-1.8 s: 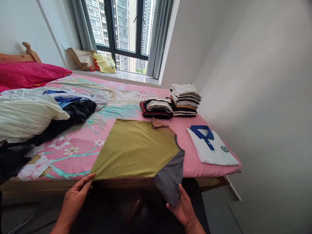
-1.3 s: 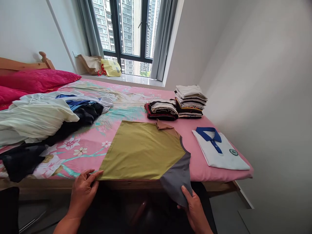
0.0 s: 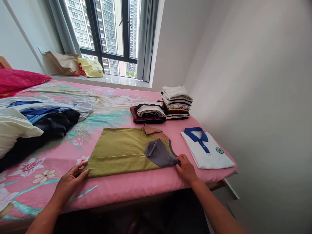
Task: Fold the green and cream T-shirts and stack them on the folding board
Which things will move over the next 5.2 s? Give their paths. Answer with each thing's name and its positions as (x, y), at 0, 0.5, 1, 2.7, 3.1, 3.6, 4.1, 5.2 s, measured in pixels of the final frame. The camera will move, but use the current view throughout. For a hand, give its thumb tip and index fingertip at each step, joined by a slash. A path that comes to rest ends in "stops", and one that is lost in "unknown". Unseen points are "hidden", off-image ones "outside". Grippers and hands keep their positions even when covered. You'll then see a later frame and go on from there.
right hand: (179, 164)/(176, 160) (184, 165)/(179, 160) (181, 168)/(178, 162) (180, 164)/(178, 164) (179, 164)/(178, 163) (180, 164)/(178, 163) (180, 163)/(179, 163) (163, 144)/(164, 145)

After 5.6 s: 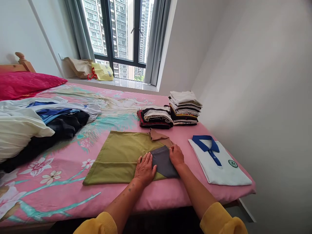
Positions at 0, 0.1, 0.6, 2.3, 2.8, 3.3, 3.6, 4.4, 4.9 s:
olive green T-shirt with gray and tan sleeves: (135, 157) (135, 157) (135, 157) (137, 159) (138, 159) (137, 161) (136, 161) (139, 159) (139, 167)
left hand: (155, 165)/(154, 155) (155, 165)/(154, 155) (155, 164)/(152, 154) (188, 178)/(185, 168) (142, 170)/(144, 161) unknown
right hand: (170, 148)/(169, 149) (166, 151)/(164, 150) (171, 171)/(170, 162) unknown

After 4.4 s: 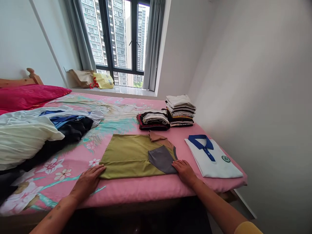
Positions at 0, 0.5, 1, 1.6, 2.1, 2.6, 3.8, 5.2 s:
olive green T-shirt with gray and tan sleeves: (139, 157) (139, 164) (142, 166) (143, 164) (140, 164) (140, 164) (134, 169) (137, 171)
left hand: (98, 176)/(105, 167) (89, 193)/(101, 179) (99, 178)/(106, 168) (108, 175)/(116, 170) (126, 178)/(123, 164) (140, 161)/(140, 153) (114, 143)/(120, 139) (111, 159)/(116, 154)
right hand: (179, 168)/(171, 164) (188, 179)/(177, 171) (171, 175)/(164, 171) (166, 174)/(161, 168) (158, 169)/(159, 162) (156, 156)/(152, 154) (157, 136)/(151, 134) (164, 160)/(165, 162)

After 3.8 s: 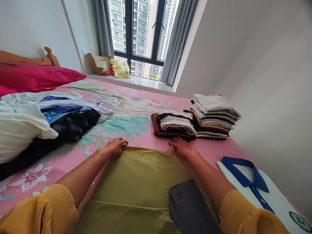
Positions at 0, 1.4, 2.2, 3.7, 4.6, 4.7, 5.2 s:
olive green T-shirt with gray and tan sleeves: (142, 194) (148, 220) (150, 214) (149, 214) (146, 208) (148, 214) (145, 209)
left hand: (121, 149)/(128, 144) (110, 186)/(120, 175) (194, 216)/(186, 202) (189, 228)/(197, 208) unknown
right hand: (178, 148)/(170, 143) (200, 214)/(198, 213) (213, 203)/(210, 203) (221, 229)/(218, 225) (197, 197)/(194, 183) (203, 193)/(200, 183) (215, 183)/(208, 179)

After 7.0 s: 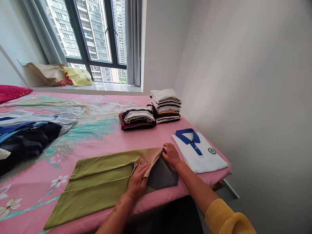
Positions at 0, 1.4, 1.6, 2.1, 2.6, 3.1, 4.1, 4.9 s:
left hand: (147, 174)/(152, 166) (151, 169)/(155, 162) (153, 178)/(158, 168) (156, 183)/(160, 172) (152, 153)/(158, 151) (157, 150)/(161, 147) stops
right hand: (164, 152)/(163, 147) (147, 171)/(142, 166) (154, 164)/(150, 156) (168, 153)/(166, 150) (163, 150)/(162, 151) (162, 148)/(162, 149) (161, 149)/(160, 150) (164, 148)/(164, 146)

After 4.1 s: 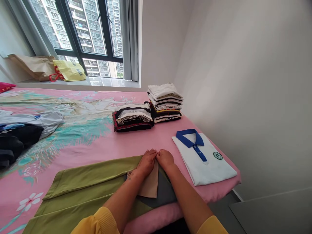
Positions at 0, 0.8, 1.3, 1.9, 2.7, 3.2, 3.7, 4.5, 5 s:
olive green T-shirt with gray and tan sleeves: (102, 194) (103, 194) (104, 194) (103, 195) (102, 196) (102, 196) (101, 197) (100, 201) (102, 202)
left hand: (155, 157)/(159, 153) (157, 158)/(159, 153) (152, 159)/(157, 157) (155, 161)/(159, 155) (155, 163)/(159, 156) (155, 163)/(159, 157) (157, 165)/(160, 157) (148, 203)/(150, 183) (143, 202)/(146, 185)
right hand: (159, 155)/(159, 156) (163, 154)/(162, 151) (164, 151)/(164, 152) (166, 152)/(165, 152) (159, 162)/(159, 163) (159, 161)/(159, 163) (164, 160)/(165, 161) (165, 160)/(161, 155) (161, 160)/(160, 153)

